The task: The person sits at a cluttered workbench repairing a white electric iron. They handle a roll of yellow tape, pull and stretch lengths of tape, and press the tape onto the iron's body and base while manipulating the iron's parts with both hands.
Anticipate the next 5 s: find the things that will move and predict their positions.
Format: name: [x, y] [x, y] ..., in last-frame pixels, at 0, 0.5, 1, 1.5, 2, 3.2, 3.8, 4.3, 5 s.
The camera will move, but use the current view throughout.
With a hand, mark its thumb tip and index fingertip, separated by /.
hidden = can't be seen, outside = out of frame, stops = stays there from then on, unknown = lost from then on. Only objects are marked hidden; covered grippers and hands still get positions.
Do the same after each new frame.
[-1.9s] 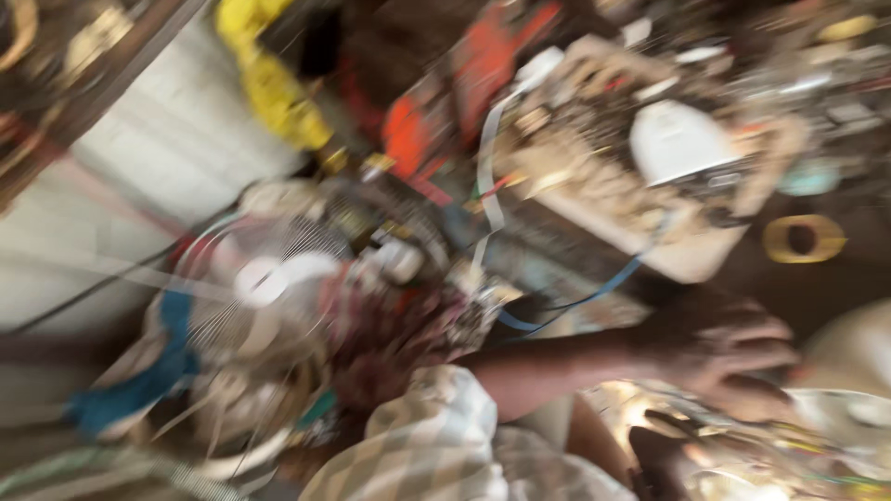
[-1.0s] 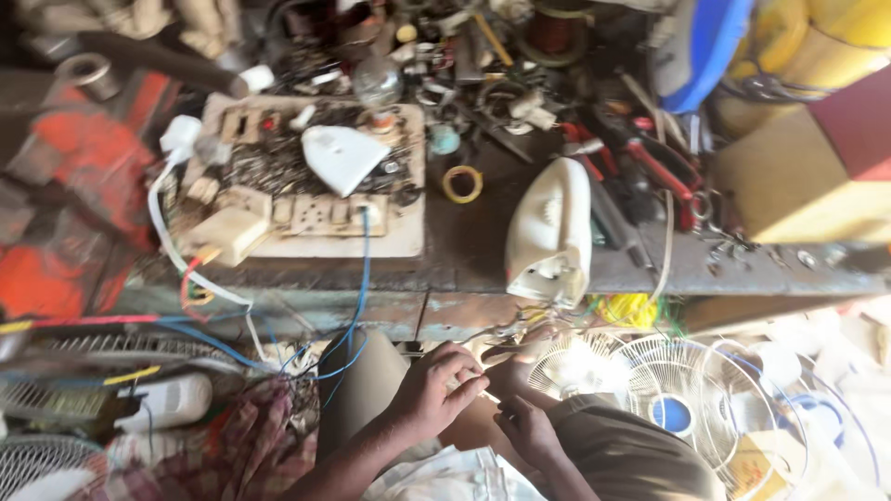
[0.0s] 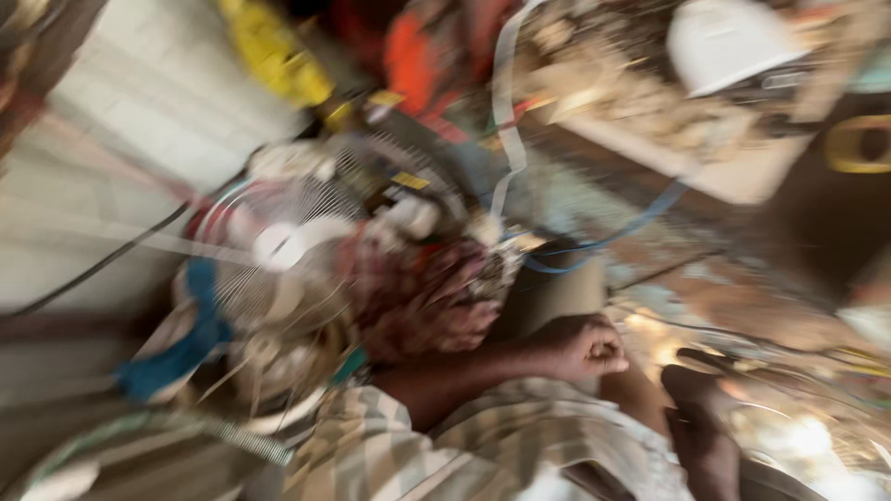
iron's power cord with yellow-taped wires: [849, 362] [849, 362] [849, 362] [849, 362] [849, 362] [849, 362] [849, 362] [849, 362] [860, 402]
left hand: [627, 372]/[617, 360] [370, 356]/[355, 353] [397, 364]/[392, 360] [417, 356]/[410, 340] [501, 325]/[495, 313] [703, 468]/[765, 435] outside/[767, 454] outside/[762, 454] [777, 396]/[807, 356]
right hand: [659, 397]/[670, 392] [644, 400]/[642, 388] [671, 417]/[664, 403] [659, 407]/[671, 399] [653, 401]/[667, 394] [673, 431]/[678, 394] [684, 431]/[716, 391] [690, 429]/[691, 400] [809, 429]/[845, 426]

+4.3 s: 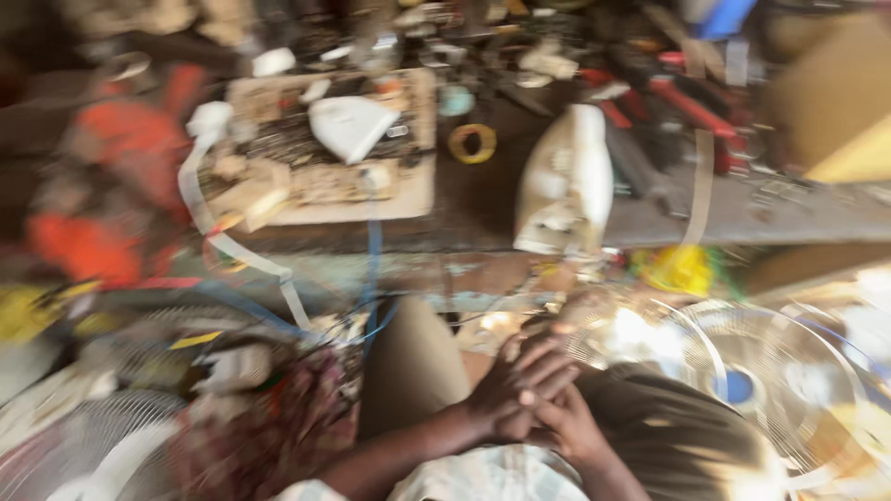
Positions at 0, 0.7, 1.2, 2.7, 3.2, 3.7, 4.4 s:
iron's power cord with yellow-taped wires: [546, 273] [561, 296] [544, 284] [554, 282] [561, 275] stops
left hand: [565, 445]/[571, 367] [533, 324]/[526, 287] [535, 306]/[523, 278] [552, 299]/[550, 310] [563, 289]/[566, 303] [563, 281]/[561, 288] [573, 287]/[560, 296]
right hand: [522, 387]/[517, 364] [573, 331]/[586, 314] [544, 335]/[555, 316] [588, 306]/[593, 290] [591, 283]/[594, 276] [586, 287]/[588, 281] [587, 297]/[578, 284]

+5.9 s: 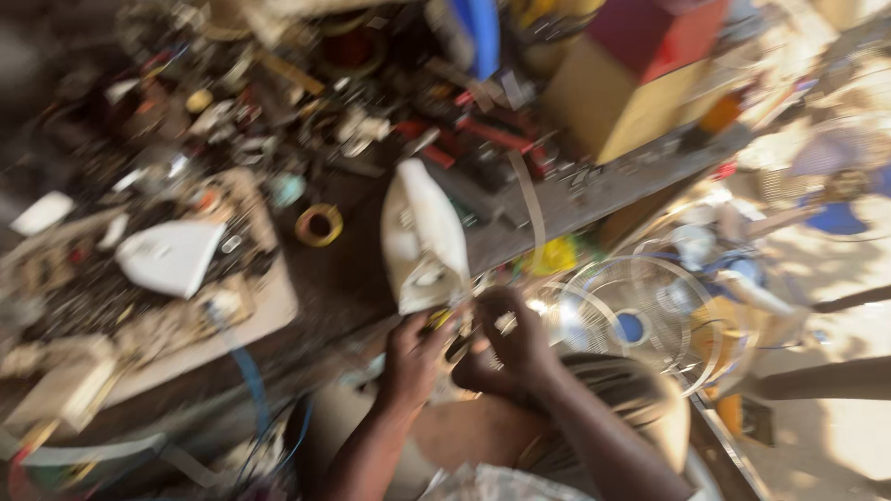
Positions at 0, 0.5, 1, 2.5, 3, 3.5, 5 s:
right hand: [478, 316]/[482, 291] [468, 322]/[465, 310] [475, 313]/[466, 321] [476, 320]/[471, 314] [472, 330]/[468, 318] [481, 322]/[470, 319] [478, 330]/[487, 315]

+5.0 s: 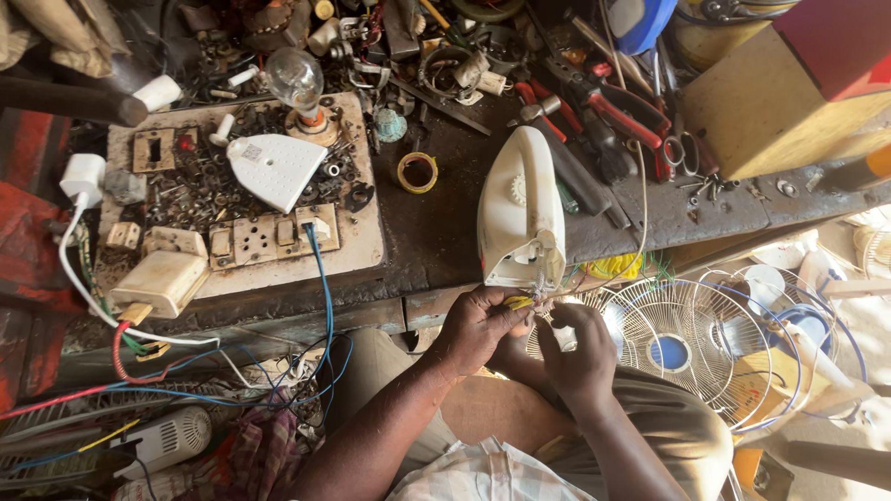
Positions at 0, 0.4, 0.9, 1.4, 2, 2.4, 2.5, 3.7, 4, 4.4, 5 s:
left hand: [527, 309]/[536, 303] [529, 308]/[538, 303] [526, 311]/[535, 305] [526, 310]/[535, 305] [527, 311]/[537, 305] [528, 310]/[537, 303] [528, 310]/[537, 302] [526, 313]/[533, 304] [524, 311]/[532, 304] [526, 312]/[532, 298] [510, 298]/[507, 283]
right hand: [545, 318]/[560, 306] [538, 316]/[545, 309] [548, 314]/[531, 317] [538, 321]/[544, 315] [539, 319]/[532, 317] [541, 322]/[547, 311] [539, 322]/[543, 313] [538, 323]/[538, 315] [551, 314]/[532, 317] [538, 320]/[540, 305] [537, 315]/[542, 305]

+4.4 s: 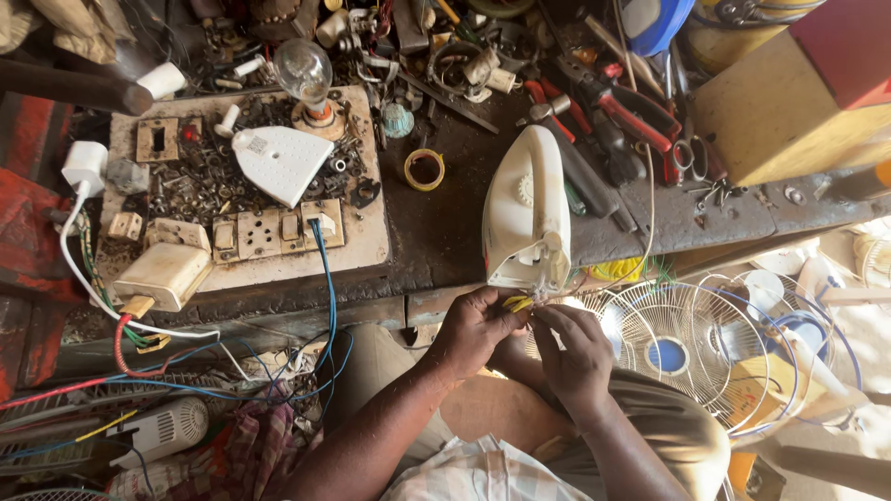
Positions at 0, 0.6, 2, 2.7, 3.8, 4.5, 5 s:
yellow tape roll: [425, 168] [425, 168] [425, 168] [413, 157] [416, 160] [480, 382] [496, 465]
left hand: [528, 313]/[534, 300] [512, 299]/[510, 284] [509, 317]/[497, 303] [421, 183]/[421, 177] [416, 173]/[404, 166] [472, 405]/[467, 391] [486, 486]/[485, 467]
right hand: [540, 321]/[542, 307] [539, 317]/[544, 307] [538, 324]/[539, 298] [518, 337]/[512, 330] [518, 340]/[514, 330] [533, 360]/[525, 362] [513, 476]/[511, 438]

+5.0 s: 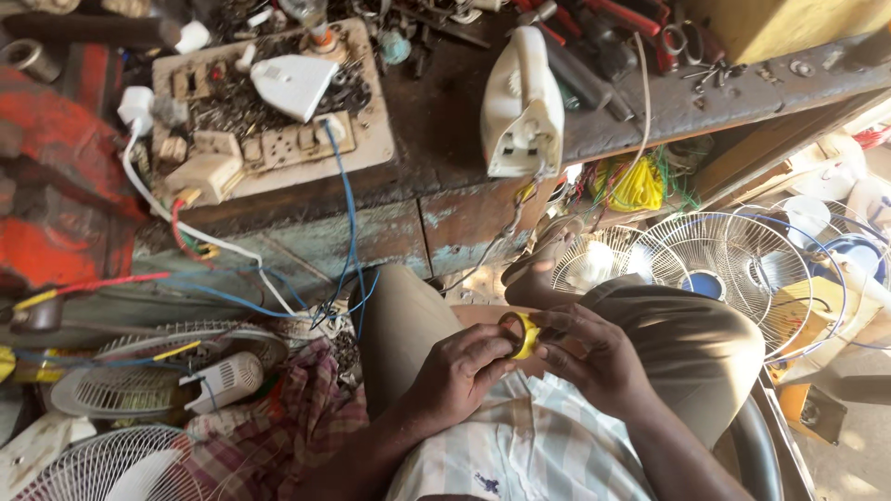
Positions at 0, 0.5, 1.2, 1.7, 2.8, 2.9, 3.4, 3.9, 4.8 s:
yellow tape roll: [519, 335] [509, 336] [503, 326] [485, 300] [517, 314] [515, 318] [506, 313] [519, 333] [510, 338]
left hand: [514, 366]/[512, 349] [508, 366]/[506, 347] [502, 357]/[500, 339] [487, 331]/[482, 316] [512, 351]/[514, 334] [510, 356]/[512, 340] [508, 343]/[508, 318] [504, 365]/[519, 344] [514, 362]/[514, 324]
right hand: [540, 356]/[535, 324] [535, 351]/[535, 307] [576, 314]/[586, 310] [577, 317]/[568, 299] [541, 339]/[537, 314] [541, 338]/[534, 314] [529, 296]/[523, 280] [549, 302]/[541, 291] [584, 302]/[586, 291]

